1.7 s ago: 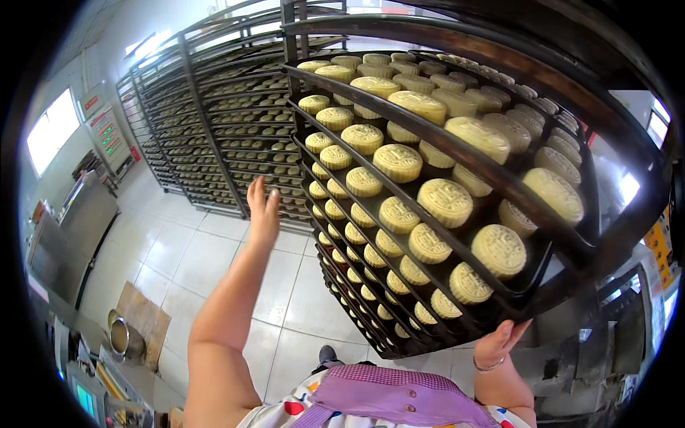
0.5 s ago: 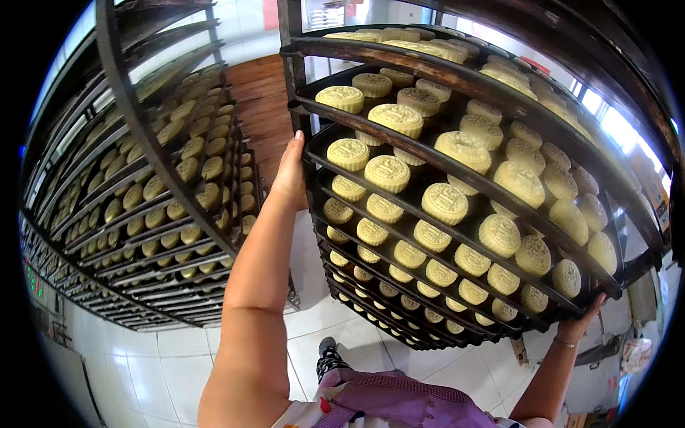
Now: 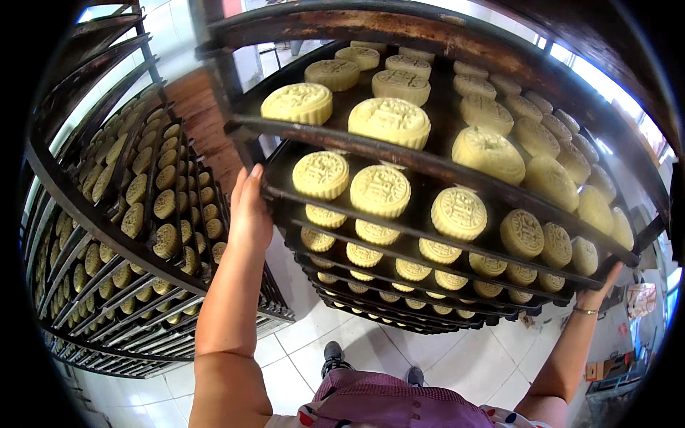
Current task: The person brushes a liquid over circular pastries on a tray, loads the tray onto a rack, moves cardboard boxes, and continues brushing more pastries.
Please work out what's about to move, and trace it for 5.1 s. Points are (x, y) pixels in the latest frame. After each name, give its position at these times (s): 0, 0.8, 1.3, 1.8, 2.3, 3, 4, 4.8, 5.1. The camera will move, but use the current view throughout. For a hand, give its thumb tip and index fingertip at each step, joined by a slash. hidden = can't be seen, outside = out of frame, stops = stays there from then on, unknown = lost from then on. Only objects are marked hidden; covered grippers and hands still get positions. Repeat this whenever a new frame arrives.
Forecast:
tall wheeled rack full of pastry trays: (428, 182) (411, 163) (325, 156) (353, 169) (318, 140) (208, 108) (196, 48) (245, 83) (255, 83)
left hand: (256, 168)/(266, 160) (281, 313)/(243, 289) outside outside outside unknown
right hand: (621, 263)/(611, 243) (568, 336)/(573, 293) (587, 249)/(590, 229) (557, 138)/(565, 119) (541, 96)/(539, 84) outside outside outside outside

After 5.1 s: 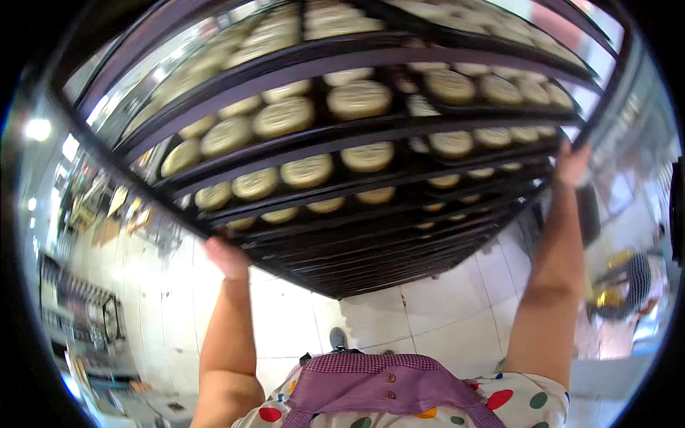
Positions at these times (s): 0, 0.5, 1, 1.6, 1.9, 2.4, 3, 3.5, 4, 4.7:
tall wheeled rack full of pastry trays: (342, 150) (135, 157) stops
left hand: (216, 238)/(221, 231) (222, 270)/(208, 251) (152, 267)/(147, 260) (165, 358)/(167, 362) (130, 317)/(132, 320) (112, 282)/(112, 282) (105, 292)/(107, 297) (70, 272)/(67, 276) stops
right hand: (566, 140)/(577, 142) (328, 315)/(332, 309) (274, 274)/(282, 273) (145, 237)/(148, 236) (132, 246)/(135, 245) (125, 223)/(127, 221) (112, 236)/(113, 235) (108, 243)/(110, 243) (75, 272)/(75, 273) (61, 264)/(61, 265)

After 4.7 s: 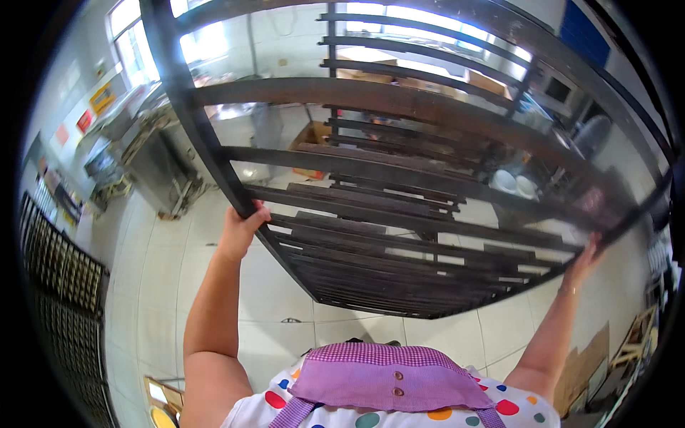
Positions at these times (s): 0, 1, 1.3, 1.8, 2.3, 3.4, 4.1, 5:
tall black wheeled rack with bare rails: (396, 177) (221, 214) (165, 216) (140, 241) (118, 288) (122, 294) (107, 277) (107, 277)
wooden-handled pastry brush: (197, 415) (197, 415) (197, 415) (197, 415) (197, 415) (197, 415) (198, 415) (156, 416)
left hand: (265, 211)/(262, 213) (279, 336)/(262, 316) (235, 329)/(217, 323) (163, 346)/(148, 337) (112, 362)/(108, 366) (135, 379)/(133, 392) outside outside
right hand: (593, 243)/(598, 236) (312, 324)/(291, 262) (171, 335)/(138, 298) (174, 116)/(178, 113) (115, 160)/(112, 166) (116, 191)/(115, 188) (183, 399)/(176, 392) (164, 421)/(163, 420)

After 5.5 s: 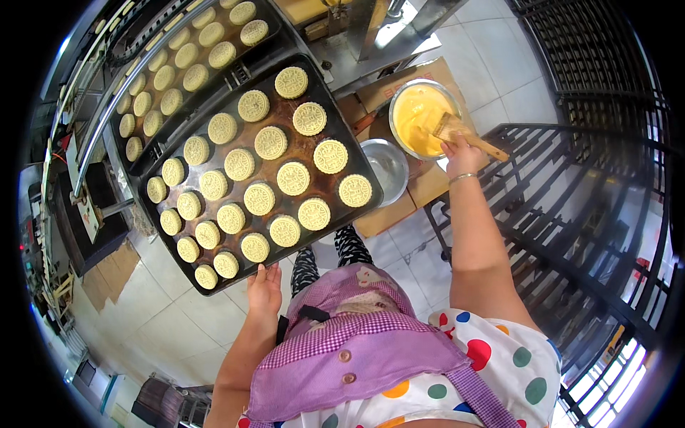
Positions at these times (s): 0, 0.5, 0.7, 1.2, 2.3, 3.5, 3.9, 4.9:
black baking tray of round pastries: (253, 174) (260, 185) (258, 192) stops
wooden-handled pastry brush: (467, 136) (428, 155) (287, 146) (225, 123) (191, 202) (447, 125) (458, 132) (233, 238)
left hand: (261, 265)/(262, 265) (275, 269)/(278, 270) (276, 282)/(285, 284) (258, 313)/(256, 310) (255, 315)/(251, 310) (294, 307)/(288, 299) (305, 301)/(299, 293) (269, 323)/(262, 314)
right hand: (456, 134)/(459, 129) (431, 155)/(438, 137) (323, 146)/(330, 118) (257, 114)/(261, 97) (226, 189)/(227, 170) (439, 122)/(444, 114) (451, 130)/(456, 127) (260, 224)/(262, 198)

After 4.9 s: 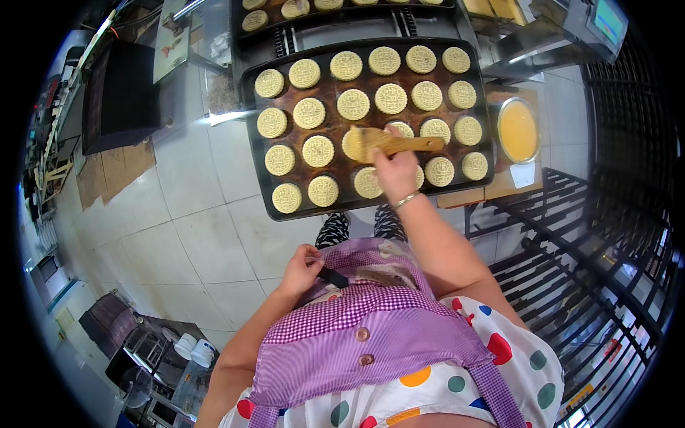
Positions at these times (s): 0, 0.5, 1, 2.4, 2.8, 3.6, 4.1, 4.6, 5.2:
black baking tray of round pastries: (369, 124) (369, 124) (369, 124) (369, 124) (369, 124) (369, 124) (369, 124) (377, 137) (381, 136)
wooden-handled pastry brush: (391, 144) (342, 144) (442, 137) (336, 193) (276, 209) (293, 207) (359, 205) (469, 183) (515, 116)
left hand: (321, 263)/(316, 252) (306, 267)/(301, 256) (296, 269)/(290, 258) (329, 251)/(325, 233) (333, 252)/(333, 224) (337, 239)/(332, 222) (348, 233)/(345, 223) (341, 229)/(343, 223) (325, 229)/(330, 230)
right hand: (387, 150)/(398, 129) (334, 155)/(342, 135) (426, 140)/(431, 136) (337, 203)/(333, 185) (281, 216)/(287, 207) (298, 203)/(293, 194) (361, 201)/(353, 190) (461, 186)/(452, 175) (500, 121)/(500, 108)

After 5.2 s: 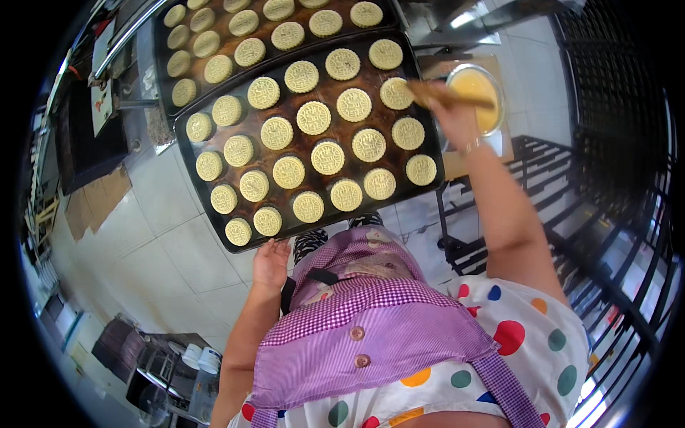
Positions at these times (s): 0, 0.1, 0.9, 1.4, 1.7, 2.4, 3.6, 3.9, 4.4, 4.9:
black baking tray of round pastries: (312, 139) (313, 137) (308, 139) (311, 136) (309, 135) (399, 284) hidden hidden hidden hidden
wooden-handled pastry brush: (447, 96) (461, 157) (407, 190) (430, 165) stops
left hand: (270, 240)/(274, 240) (262, 241)/(266, 241) (235, 242)/(228, 231) (205, 208)/(219, 204) (204, 214)/(221, 212) (128, 287)/(160, 263) unknown
right hand: (434, 103)/(433, 88) (448, 157)/(449, 144) (392, 188)/(394, 184) (465, 158)/(450, 153) (449, 137)/(430, 141) (449, 399)/(452, 388) outside outside outside (495, 303)/(507, 300)

